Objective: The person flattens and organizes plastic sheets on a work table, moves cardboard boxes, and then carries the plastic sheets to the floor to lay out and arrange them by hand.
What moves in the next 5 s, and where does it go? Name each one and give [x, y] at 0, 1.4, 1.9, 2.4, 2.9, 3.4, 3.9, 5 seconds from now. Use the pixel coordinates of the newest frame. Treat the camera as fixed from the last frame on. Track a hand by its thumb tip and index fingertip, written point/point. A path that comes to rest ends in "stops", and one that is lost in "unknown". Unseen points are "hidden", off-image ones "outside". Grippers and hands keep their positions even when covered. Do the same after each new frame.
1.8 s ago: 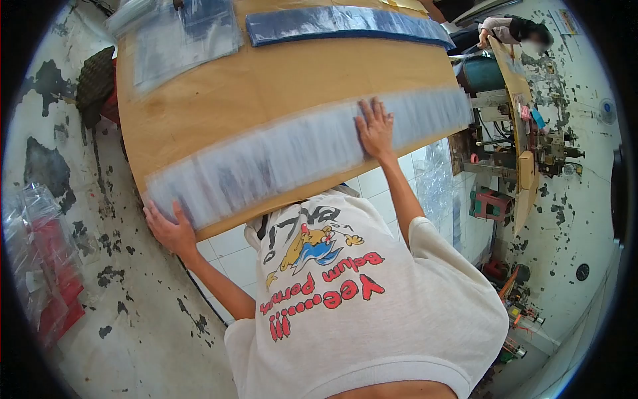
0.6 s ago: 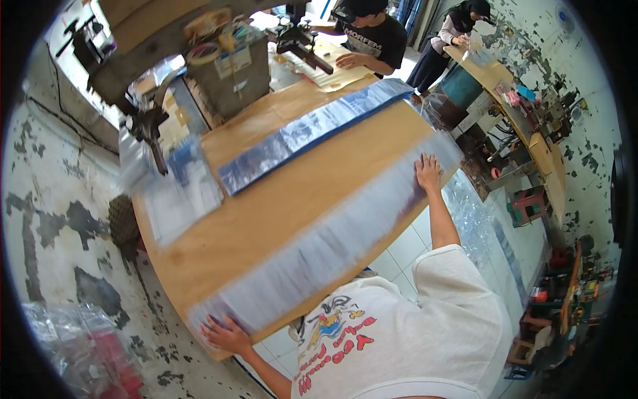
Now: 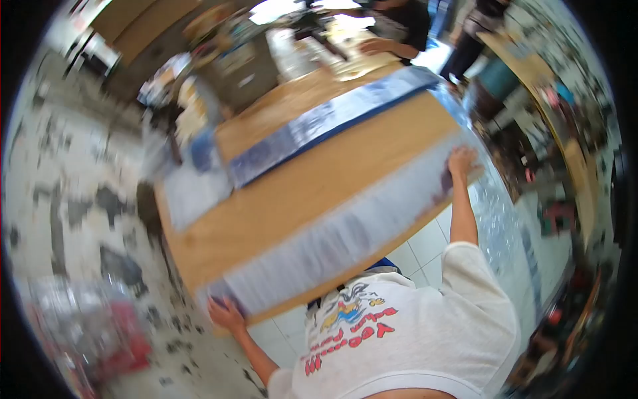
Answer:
left hand: [225, 298]/[210, 298] [221, 302]/[203, 299] [218, 303]/[198, 303] [220, 301]/[203, 300] [218, 302]/[203, 297] [226, 309]/[214, 302] [218, 308]/[207, 308] [233, 295]/[221, 306]
right hand: [454, 149]/[466, 143] [199, 309]/[192, 293] [233, 248]/[239, 226] [435, 180]/[437, 150] [481, 144]/[478, 126] [466, 146]/[459, 131] [463, 146]/[458, 132] [490, 159]/[489, 152]

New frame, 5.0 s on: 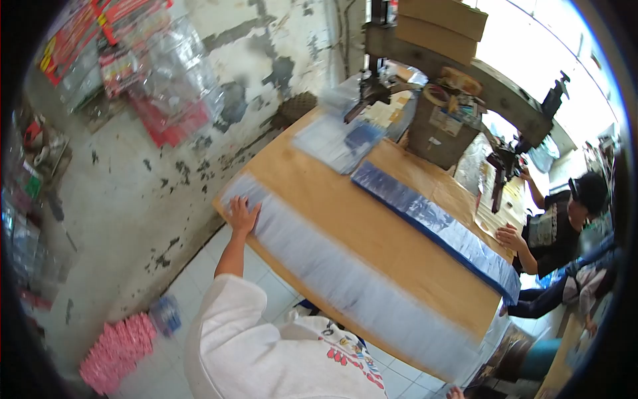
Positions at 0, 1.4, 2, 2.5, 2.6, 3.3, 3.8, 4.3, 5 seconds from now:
single clear plastic sheet: hidden hidden hidden hidden hidden [309, 218] [319, 215] [347, 262] [375, 290]
left hand: [259, 207]/[244, 198] [250, 202]/[245, 191] [250, 198]/[247, 179] unknown
right hand: [465, 381]/[471, 378] [289, 207]/[291, 202] [209, 205]/[216, 201] [222, 187]/[236, 177] [231, 186]/[248, 176] [354, 259]/[375, 271] [402, 255]/[405, 256] [441, 328]/[446, 334] [458, 345]/[465, 343]

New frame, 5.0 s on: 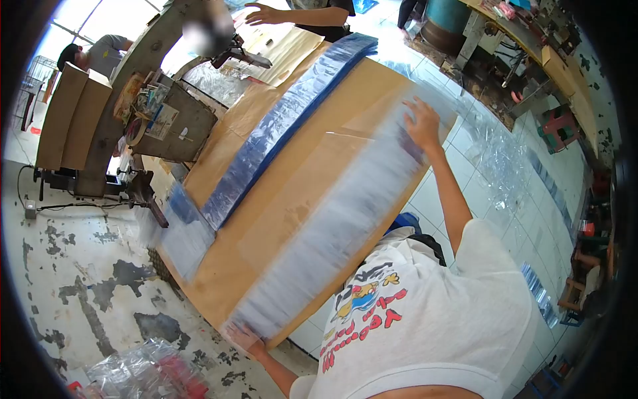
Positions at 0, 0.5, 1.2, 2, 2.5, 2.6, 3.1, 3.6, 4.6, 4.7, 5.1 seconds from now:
single clear plastic sheet: [334, 214] [319, 244] hidden hidden hidden hidden hidden hidden hidden hidden hidden
single clear plastic sheet: [324, 180] [324, 180] [324, 169] [342, 201] [335, 220] [326, 219] [344, 219] hidden hidden hidden hidden
left hand: [244, 326]/[231, 324] [256, 341]/[253, 344] [237, 250]/[234, 257] [225, 317]/[226, 316] [213, 329]/[221, 327] [199, 334]/[205, 330] [237, 332]/[237, 336] [372, 239]/[358, 210] [378, 233]/[365, 212] stops
right hand: [411, 114]/[411, 105] [405, 109]/[404, 98] [404, 106]/[405, 96] [410, 100]/[423, 85] [413, 95]/[420, 92] [414, 96]/[422, 91] [416, 95]/[422, 91] [304, 204]/[301, 196] [423, 109]/[434, 92] [426, 107]/[442, 89] [430, 105]/[442, 91]

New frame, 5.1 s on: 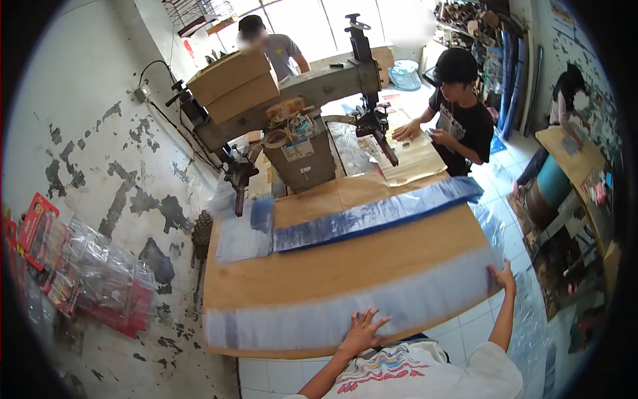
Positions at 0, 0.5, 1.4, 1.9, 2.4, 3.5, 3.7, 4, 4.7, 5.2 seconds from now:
stack of long clear plastic sheets: [364, 311] [364, 311] [364, 311] [364, 311] [364, 311] [428, 313] [434, 308] [433, 310] [428, 308] [422, 320]
left hand: [384, 337]/[387, 319] [392, 284]/[379, 269] [420, 292]/[400, 287] [457, 278]/[446, 274] [472, 270]/[461, 269] [488, 267]/[484, 265] [496, 261]/[493, 258] [496, 263]/[494, 258] [401, 304]/[398, 290] [355, 338]/[358, 324]
right hand: [489, 268]/[506, 260] [492, 265]/[492, 264] [489, 273]/[500, 262] [493, 267]/[504, 260] [481, 303]/[470, 317] [492, 277]/[508, 282] [502, 272]/[506, 274] [498, 271]/[507, 271] [499, 285]/[502, 284] [516, 279]/[517, 282]

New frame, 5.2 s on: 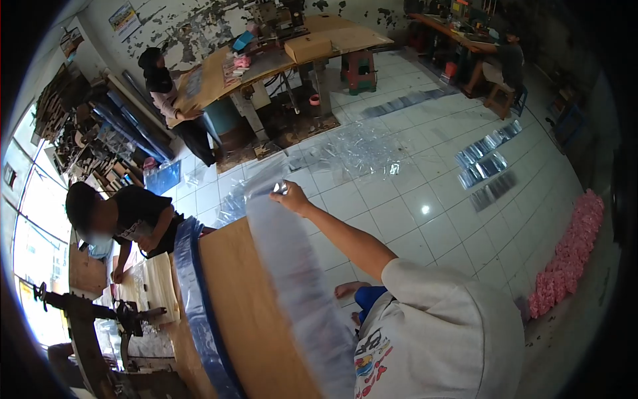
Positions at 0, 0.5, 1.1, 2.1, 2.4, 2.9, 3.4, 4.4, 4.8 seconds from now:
stack of long clear plastic sheets: [307, 304] [359, 273] [483, 205] [517, 132] [511, 119] [486, 82] [466, 68] [441, 71] [437, 82]
left hand: [335, 364]/[322, 358] [338, 386]/[322, 376] [401, 273]/[387, 270] [488, 126]/[477, 126] [483, 111]/[473, 112] [468, 87]/[459, 90] [444, 62]/[436, 65] [421, 78]/[415, 80] [424, 91]/[418, 94]
right hand: [270, 195]/[274, 192] [392, 160]/[395, 160] [536, 177]/[538, 179] [561, 148]/[562, 152] [550, 128]/[552, 134] [512, 80]/[514, 84] [503, 68]/[506, 70] [465, 63]/[468, 66] [459, 70]/[461, 73]

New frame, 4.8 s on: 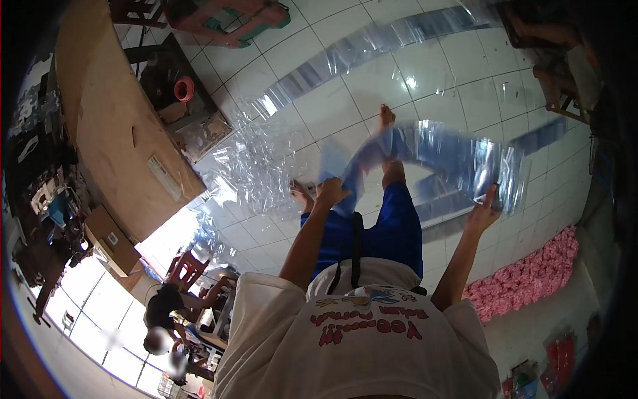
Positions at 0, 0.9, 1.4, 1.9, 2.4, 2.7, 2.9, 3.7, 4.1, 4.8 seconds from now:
stack of long clear plastic sheets: [414, 145] [408, 136] [385, 120] [363, 123] [358, 136] [351, 131] [344, 129] [351, 124] stops
single clear plastic sheet: hidden hidden hidden hidden hidden hidden hidden [316, 74] [299, 85] [320, 69]
left hand: [350, 193]/[338, 186] [317, 167]/[310, 164] [351, 136]/[342, 130] [338, 143]/[331, 141] [320, 153]/[318, 149] [311, 149]/[306, 148] [299, 143]/[295, 140] [300, 101]/[290, 78] [329, 88]/[322, 66] [259, 102]/[256, 106]
right hand: [492, 188]/[496, 185] [466, 154]/[468, 154] [375, 117]/[378, 109] [356, 130]/[357, 118] [362, 136]/[366, 129] [359, 125]/[363, 117] [352, 120]/[357, 111] [347, 63]/[354, 49] [326, 76]/[332, 71] [379, 63]/[382, 61]

